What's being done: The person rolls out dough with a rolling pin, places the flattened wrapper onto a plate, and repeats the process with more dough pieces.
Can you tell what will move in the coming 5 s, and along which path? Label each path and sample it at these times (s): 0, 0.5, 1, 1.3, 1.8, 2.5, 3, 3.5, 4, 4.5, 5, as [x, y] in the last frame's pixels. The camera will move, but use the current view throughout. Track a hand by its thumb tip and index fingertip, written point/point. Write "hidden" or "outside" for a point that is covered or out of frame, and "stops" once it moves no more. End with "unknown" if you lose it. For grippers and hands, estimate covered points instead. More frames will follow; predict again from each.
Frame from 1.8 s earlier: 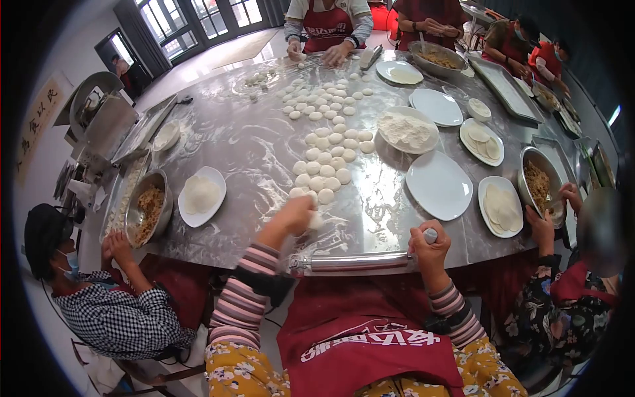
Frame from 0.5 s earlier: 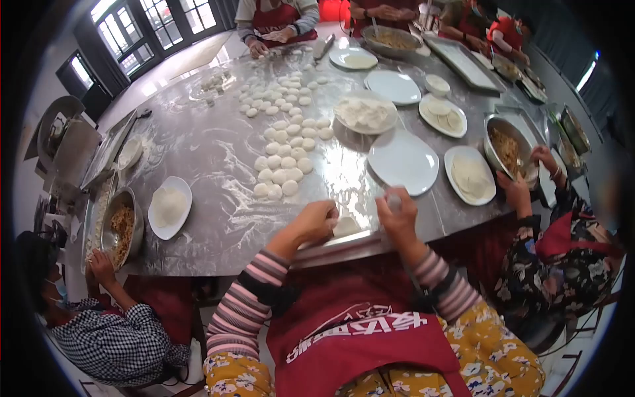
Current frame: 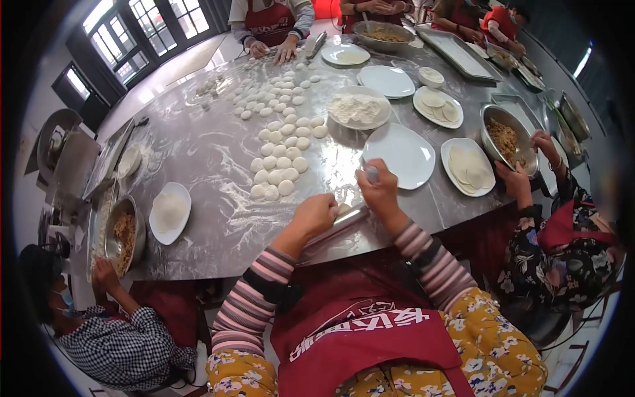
steel rolling pin with upright handle: [340, 223] [342, 226] [342, 245] [341, 221] [343, 230] [340, 226] [351, 243] [335, 240] [331, 247] [329, 247] [342, 240]
round white dough piece: [343, 209] [346, 211] [342, 223] [344, 208] [346, 217] [342, 214] [380, 186] [399, 160] stops
round white dough piece: hidden hidden hidden hidden hidden hidden hidden hidden hidden [274, 200] [302, 214]
left hand: [337, 214]/[334, 212] [337, 210]/[334, 210] [334, 212]/[331, 211] [341, 210]/[338, 205] [340, 210]/[337, 208] [333, 213]/[331, 212] [373, 169]/[374, 170] [330, 136]/[325, 122] [257, 187]/[248, 189] [278, 202]/[263, 193] [332, 225]/[329, 220]
right hand: [363, 177]/[371, 172] [364, 179]/[373, 176] [374, 196]/[383, 193] [362, 175]/[371, 173] [368, 186]/[378, 182] [365, 178]/[373, 176] [378, 209]/[389, 206] [374, 206]/[384, 201] [377, 207]/[386, 203] [379, 201]/[385, 199] [375, 198]/[380, 196]

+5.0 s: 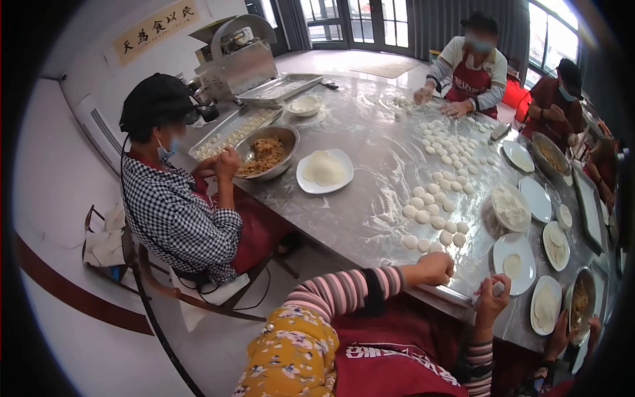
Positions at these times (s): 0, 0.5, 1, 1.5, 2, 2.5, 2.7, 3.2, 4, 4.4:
steel rolling pin with upright handle: [446, 293] [442, 296] [453, 286] [454, 282] [455, 283] [450, 290] [447, 285] [453, 283] [451, 296] [454, 294]
round white dough piece: [427, 255] [437, 280] hidden hidden hidden [445, 279] [445, 277] [450, 277] [449, 285] [512, 267]
round white dough piece: [459, 239] [459, 239] [459, 239] [459, 239] [459, 239] [459, 239] [459, 239] [459, 239] [459, 239] [472, 246]
left hand: [446, 278]/[446, 273] [447, 275]/[445, 273] [451, 274]/[446, 271] [452, 272]/[449, 269] [451, 273]/[446, 270] [450, 272]/[446, 270] [450, 270]/[447, 266] [454, 270]/[452, 269] [465, 273]/[462, 269] [478, 241]/[486, 235]
right hand: [489, 280]/[494, 280] [484, 278]/[492, 280] [488, 266]/[496, 268] [489, 257]/[498, 257] [487, 259]/[497, 259] [487, 272]/[495, 274] [489, 266]/[496, 269] [490, 263]/[497, 266] [483, 287]/[492, 289] [483, 288]/[493, 288]

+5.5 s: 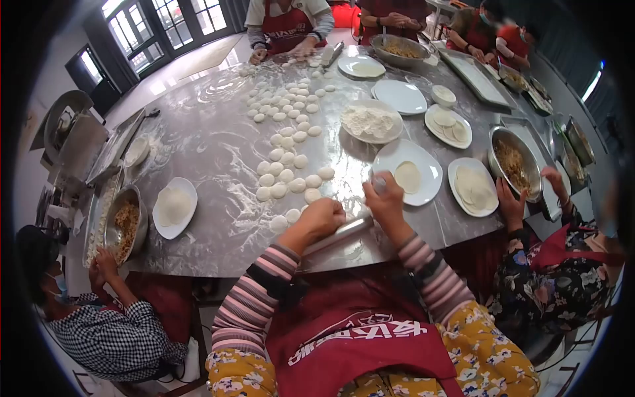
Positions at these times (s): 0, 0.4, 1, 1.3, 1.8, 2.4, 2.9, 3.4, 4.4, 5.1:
steel rolling pin with upright handle: [341, 232] [342, 232] [345, 258] [347, 234] [347, 239] [347, 257] [345, 258] [348, 256] [345, 234] [347, 248]
round white dough piece: hidden hidden [345, 237] [348, 221] [350, 223] [349, 236] [345, 238] [352, 236] [399, 159] [399, 159]
round white dough piece: [326, 173] [326, 173] [326, 173] [326, 173] [326, 173] [326, 173] [326, 173] [326, 173] [346, 218] [347, 227]
left hand: [341, 222]/[338, 218] [341, 220]/[338, 220] [342, 229]/[338, 227] [345, 224]/[342, 223] [346, 222]/[343, 220] [341, 224]/[340, 223] [337, 226]/[338, 224] [353, 223]/[351, 221] [340, 220]/[337, 216] [340, 228]/[336, 224]
right hand: [367, 188]/[377, 185] [367, 184]/[377, 182] [381, 216]/[391, 213] [371, 189]/[380, 186] [374, 196]/[384, 194] [381, 217]/[393, 215] [382, 215]/[393, 214] [383, 223]/[393, 220] [369, 195]/[377, 189] [373, 206]/[384, 201]

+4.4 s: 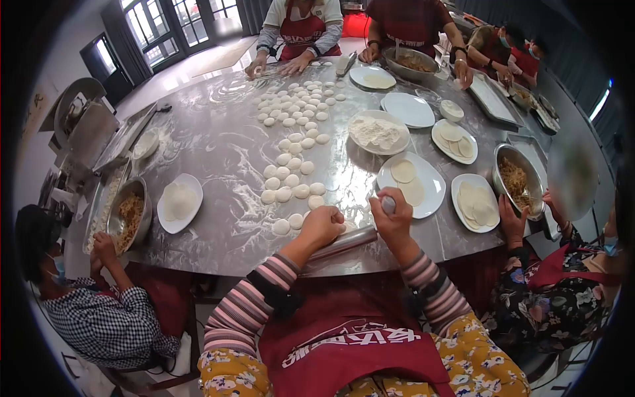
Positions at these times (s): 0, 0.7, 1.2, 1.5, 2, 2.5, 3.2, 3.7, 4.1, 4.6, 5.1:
steel rolling pin with upright handle: [345, 241] [346, 256] [346, 267] [346, 248] [343, 257] [344, 263] [350, 242] [349, 239] [347, 250] [351, 242] [348, 237]
round white dough piece: [348, 226] [348, 235] [345, 243] [346, 242] [348, 240] [347, 242] [351, 231] [352, 234] [352, 237] [354, 232] [346, 224]
right hand: [372, 205]/[380, 199] [375, 216]/[386, 212] [379, 226]/[391, 221] [374, 205]/[385, 201] [379, 217]/[389, 215] [383, 226]/[393, 223] [376, 202]/[387, 200] [374, 199]/[385, 196] [379, 210]/[389, 209] [376, 204]/[386, 200] [372, 194]/[382, 191]

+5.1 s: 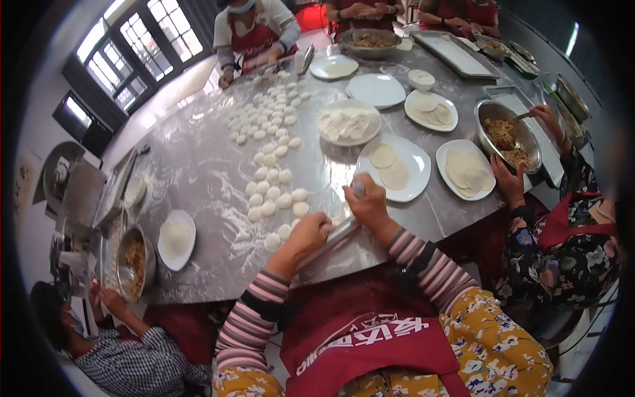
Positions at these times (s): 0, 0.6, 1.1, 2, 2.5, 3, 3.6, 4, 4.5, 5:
steel rolling pin with upright handle: [333, 239] [345, 261] [332, 268] [336, 255] [339, 262] [338, 261] [341, 266] [332, 246] [335, 265] [336, 264]
round white dough piece: [332, 225] [405, 158] stops
round white dough piece: [299, 195] [300, 194] [302, 194] [338, 238] [338, 245] [337, 244] [353, 224] [340, 230] [341, 241] [344, 241]
left hand: [331, 230]/[329, 229] [357, 164]/[355, 159] [305, 198]/[304, 193] [334, 234]/[330, 232] [331, 238]/[328, 237] [331, 241]/[326, 239] [342, 221]/[338, 217] [334, 232]/[329, 230] stops
right hand: [348, 191]/[357, 186] [368, 229]/[379, 222] [369, 229]/[379, 225] [362, 209]/[370, 204] [363, 218]/[375, 212] [360, 213]/[371, 207] [370, 233]/[381, 229] [352, 200]/[362, 195] [363, 217]/[373, 214] [365, 216]/[375, 213]

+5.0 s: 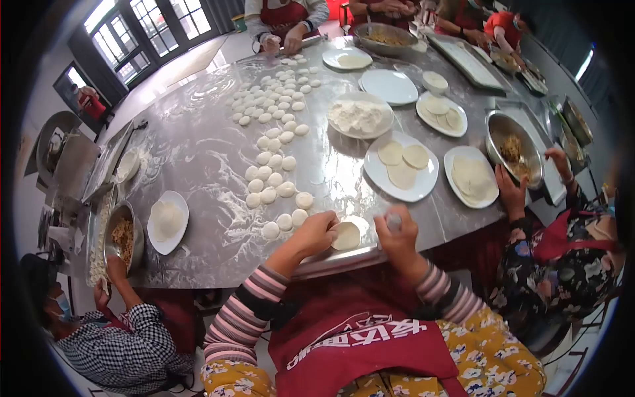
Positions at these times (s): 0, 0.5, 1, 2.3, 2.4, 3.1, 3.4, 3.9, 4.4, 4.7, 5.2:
steel rolling pin with upright handle: [339, 260] [340, 252] [339, 240] [339, 261] [339, 261] [337, 243] [336, 256] [337, 253] [337, 241] [342, 262] [341, 247]
round white dough piece: [345, 236] [345, 233] [344, 225] [413, 163] stops
round white dough piece: [304, 200] [304, 200] [304, 200] [311, 212] [311, 211] [335, 227] [338, 235] [341, 236] [341, 236] [341, 237] [342, 230]
left hand: [337, 229]/[334, 227] [337, 227]/[336, 225] [339, 224]/[336, 222] [311, 205]/[314, 201] [309, 204]/[311, 201] [333, 224]/[330, 219] [330, 227]/[329, 225] [333, 232]/[329, 229] [334, 226]/[331, 224] [332, 234]/[329, 231] [340, 229]/[332, 228]
right hand: [374, 212]/[385, 210] [370, 203]/[380, 200] [364, 194]/[376, 191] [375, 224]/[387, 219] [375, 223]/[387, 219] [364, 193]/[374, 190] [371, 205]/[382, 202] [368, 200]/[379, 199] [360, 190]/[370, 184] [371, 212]/[383, 205] [364, 197]/[375, 190]

